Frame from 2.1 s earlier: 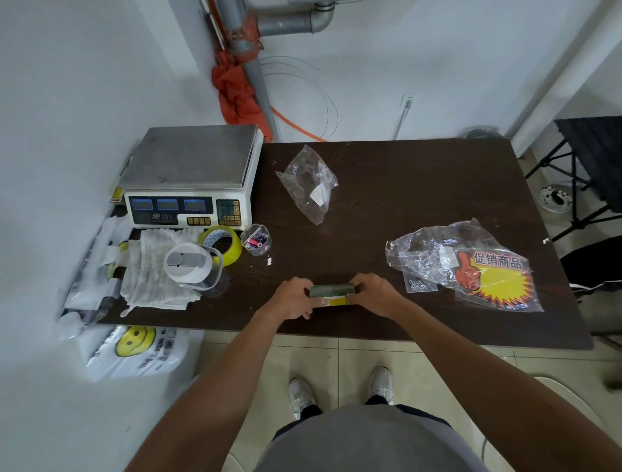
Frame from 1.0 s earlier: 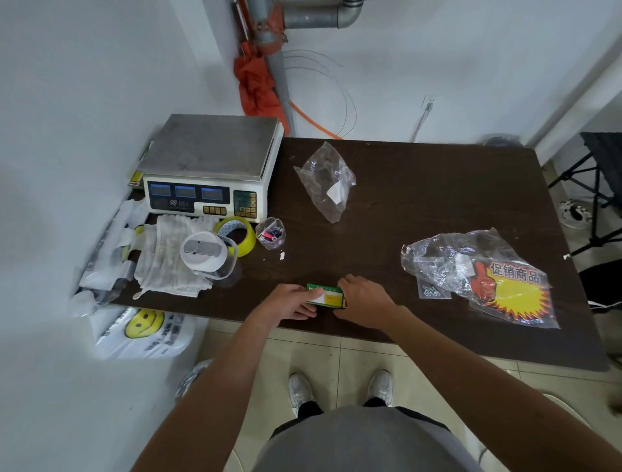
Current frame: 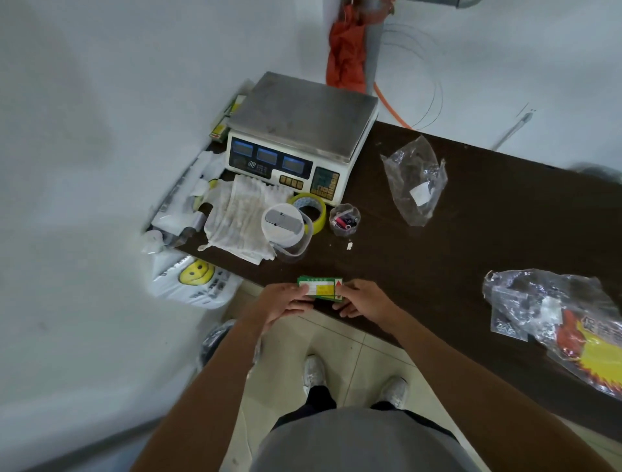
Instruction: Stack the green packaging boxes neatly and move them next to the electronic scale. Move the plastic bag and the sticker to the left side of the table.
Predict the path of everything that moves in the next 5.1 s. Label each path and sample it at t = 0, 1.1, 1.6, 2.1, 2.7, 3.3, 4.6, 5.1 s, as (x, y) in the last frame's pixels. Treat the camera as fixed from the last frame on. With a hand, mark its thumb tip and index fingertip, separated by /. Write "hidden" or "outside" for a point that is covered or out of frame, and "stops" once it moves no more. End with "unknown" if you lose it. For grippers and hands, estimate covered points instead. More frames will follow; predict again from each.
green and yellow packaging boxes: (320, 287) (281, 279) (275, 275) stops
large crinkled clear plastic bag: (546, 304) (546, 304) (546, 304) (546, 304) (575, 308) (614, 325) (488, 237) (492, 241)
small zip bag of metal parts: (509, 321) (509, 321) (509, 321) (509, 321) (509, 321) (509, 321) (509, 321) (509, 308)
left hand: (307, 288)/(310, 290) (276, 274)/(253, 274) (304, 275)/(295, 285) (384, 265)/(380, 270) (494, 291)/(471, 283) (566, 307)/(546, 316) (453, 239)/(452, 240) (470, 269)/(461, 270)
right hand: (336, 287)/(337, 295) (289, 279)/(309, 282) (322, 270)/(336, 277) (402, 272)/(405, 279) (533, 282)/(535, 278) (565, 299)/(566, 288) (508, 284)/(531, 270) (507, 313)/(535, 310)

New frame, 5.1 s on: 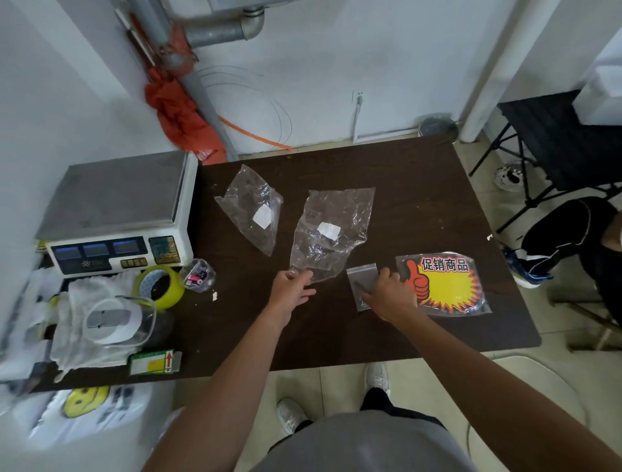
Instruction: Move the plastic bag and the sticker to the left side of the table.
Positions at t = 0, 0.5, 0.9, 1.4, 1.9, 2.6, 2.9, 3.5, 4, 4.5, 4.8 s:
small zip bag of metal parts: (363, 286) (339, 298) (298, 321) (245, 318) (206, 323) (200, 310) stops
yellow and red promotional sticker pack: (443, 284) (443, 284) (443, 284) (443, 284) (443, 284) (443, 284) (443, 284) (443, 284) (443, 284) (429, 282) (429, 286)
left hand: (311, 272)/(306, 276) (291, 293)/(288, 295) (282, 326)/(281, 319) (230, 325)/(233, 322) (205, 340)/(209, 337) (195, 325)/(201, 322) (203, 326)/(213, 321) (277, 301)/(287, 303) (364, 295)/(368, 300) (401, 279)/(401, 281) (405, 277)/(405, 282)
right hand: (360, 292)/(383, 276) (343, 300)/(354, 302) (316, 324)/(310, 327) (261, 326)/(260, 331) (224, 317)/(223, 322) (201, 301)/(218, 282) (213, 294)/(227, 272) (280, 255)/(280, 262) (388, 246)/(387, 240) (438, 271)/(463, 255) (442, 273)/(476, 259)

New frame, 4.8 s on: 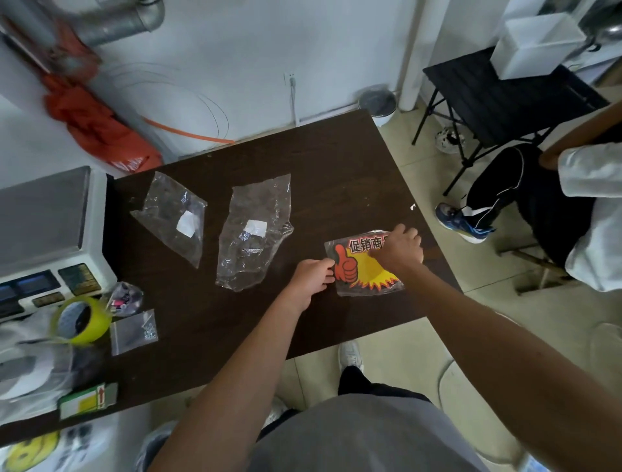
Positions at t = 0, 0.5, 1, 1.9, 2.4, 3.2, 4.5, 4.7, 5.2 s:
clear plastic bag with white label: (175, 218) (175, 218) (175, 218) (175, 218) (175, 218) (175, 218) (167, 224) (167, 225) (162, 223)
yellow and red promotional sticker pack: (364, 264) (345, 275) (309, 299) (189, 354) (172, 366) (162, 371) (153, 378) stops
left hand: (331, 262)/(333, 266) (309, 281)/(312, 289) (275, 316)/(278, 324) (135, 350)/(128, 367) (153, 391)/(136, 368) (170, 393)/(145, 370) (162, 348)/(153, 332) (163, 349)/(154, 332) (182, 330)/(174, 316)
right hand: (368, 251)/(400, 232) (360, 243)/(363, 255) (325, 271)/(322, 272) (209, 332)/(205, 335) (180, 341)/(187, 333) (179, 380)/(176, 360) (188, 272)/(189, 250) (191, 277)/(191, 253) (183, 254)/(188, 239)

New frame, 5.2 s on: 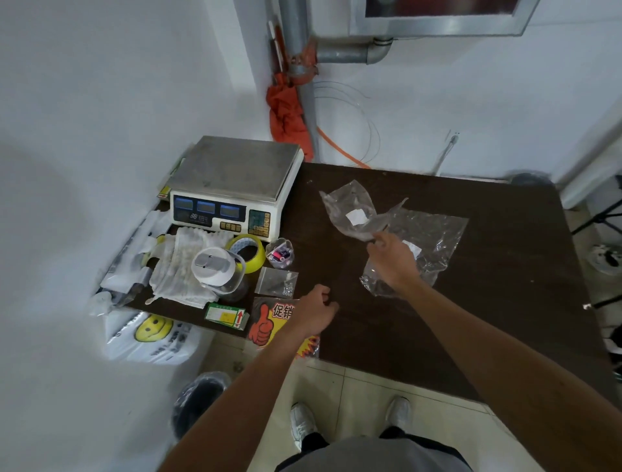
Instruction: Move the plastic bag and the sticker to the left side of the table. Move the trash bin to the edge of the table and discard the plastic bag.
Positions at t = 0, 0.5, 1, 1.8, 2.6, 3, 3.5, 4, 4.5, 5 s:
large crinkled clear plastic bag: (428, 243) (404, 270) (432, 245) (388, 279) (386, 291) stops
clear plastic bag with white label: (357, 212) (393, 228) (412, 267) (419, 298) (425, 334) (427, 319) stops
left hand: (338, 304)/(329, 289) (378, 287)/(373, 288) (391, 287)/(391, 288) (392, 356)/(394, 355) (442, 393)/(445, 403) (480, 410)/(469, 393) (460, 358)/(465, 364) (325, 347)/(333, 349) (139, 411)/(152, 406) (136, 462)/(140, 460)
right hand: (372, 244)/(375, 234) (443, 240)/(437, 254) (468, 298)/(480, 285) (456, 337)/(460, 335) (467, 386)/(462, 390) (482, 354)/(496, 351) (455, 309)/(464, 290) (332, 316)/(333, 299) (180, 375)/(186, 374) (195, 404)/(204, 405)

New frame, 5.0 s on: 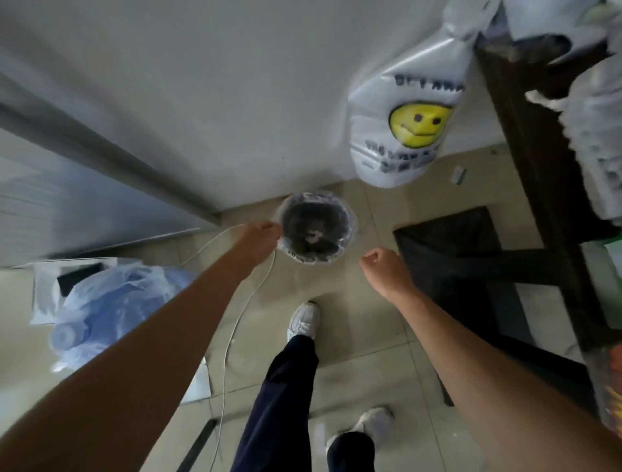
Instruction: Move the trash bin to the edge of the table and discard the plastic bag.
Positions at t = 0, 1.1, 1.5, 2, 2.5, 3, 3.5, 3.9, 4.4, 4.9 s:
trash bin with plastic liner: (315, 228) (315, 233) (311, 244) (329, 269) (424, 338) outside outside outside outside outside
left hand: (278, 234)/(283, 237) (289, 252)/(286, 253) (287, 258)/(286, 259) (285, 291)/(285, 290) (361, 391)/(364, 400) outside outside outside outside outside
right hand: (365, 258)/(364, 266) (331, 261)/(333, 261) (340, 268)/(339, 272) (380, 306)/(380, 313) outside outside outside outside outside outside

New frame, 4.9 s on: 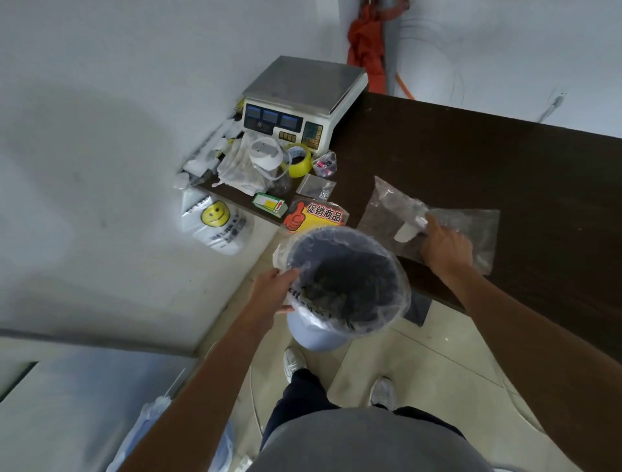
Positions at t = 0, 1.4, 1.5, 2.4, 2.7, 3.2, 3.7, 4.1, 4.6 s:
large crinkled clear plastic bag: (403, 209) (334, 296) (339, 298) (339, 298) (339, 298) hidden hidden hidden hidden
clear plastic bag with white label: (457, 232) (457, 232) (457, 232) (423, 245) (394, 227) (309, 264) (335, 300) (271, 320) (208, 334)
trash bin with plastic liner: (342, 283) (344, 296) (341, 299) (336, 301) (336, 301) (337, 296) (347, 315) (280, 318) (212, 330)
left hand: (298, 270)/(297, 272) (298, 277)/(298, 279) (296, 279)/(296, 281) (289, 285)/(291, 289) (290, 285)/(291, 288) (290, 289)/(294, 291) (290, 298)/(291, 306) (234, 325)/(236, 326) (169, 356)/(175, 358)
right hand: (424, 240)/(430, 212) (337, 269)/(334, 271) (347, 250)/(345, 245) (404, 266)/(406, 259) (392, 249)/(390, 234) (321, 287)/(309, 284) (322, 333)/(319, 321) (288, 324)/(286, 309) (254, 293)/(259, 284)

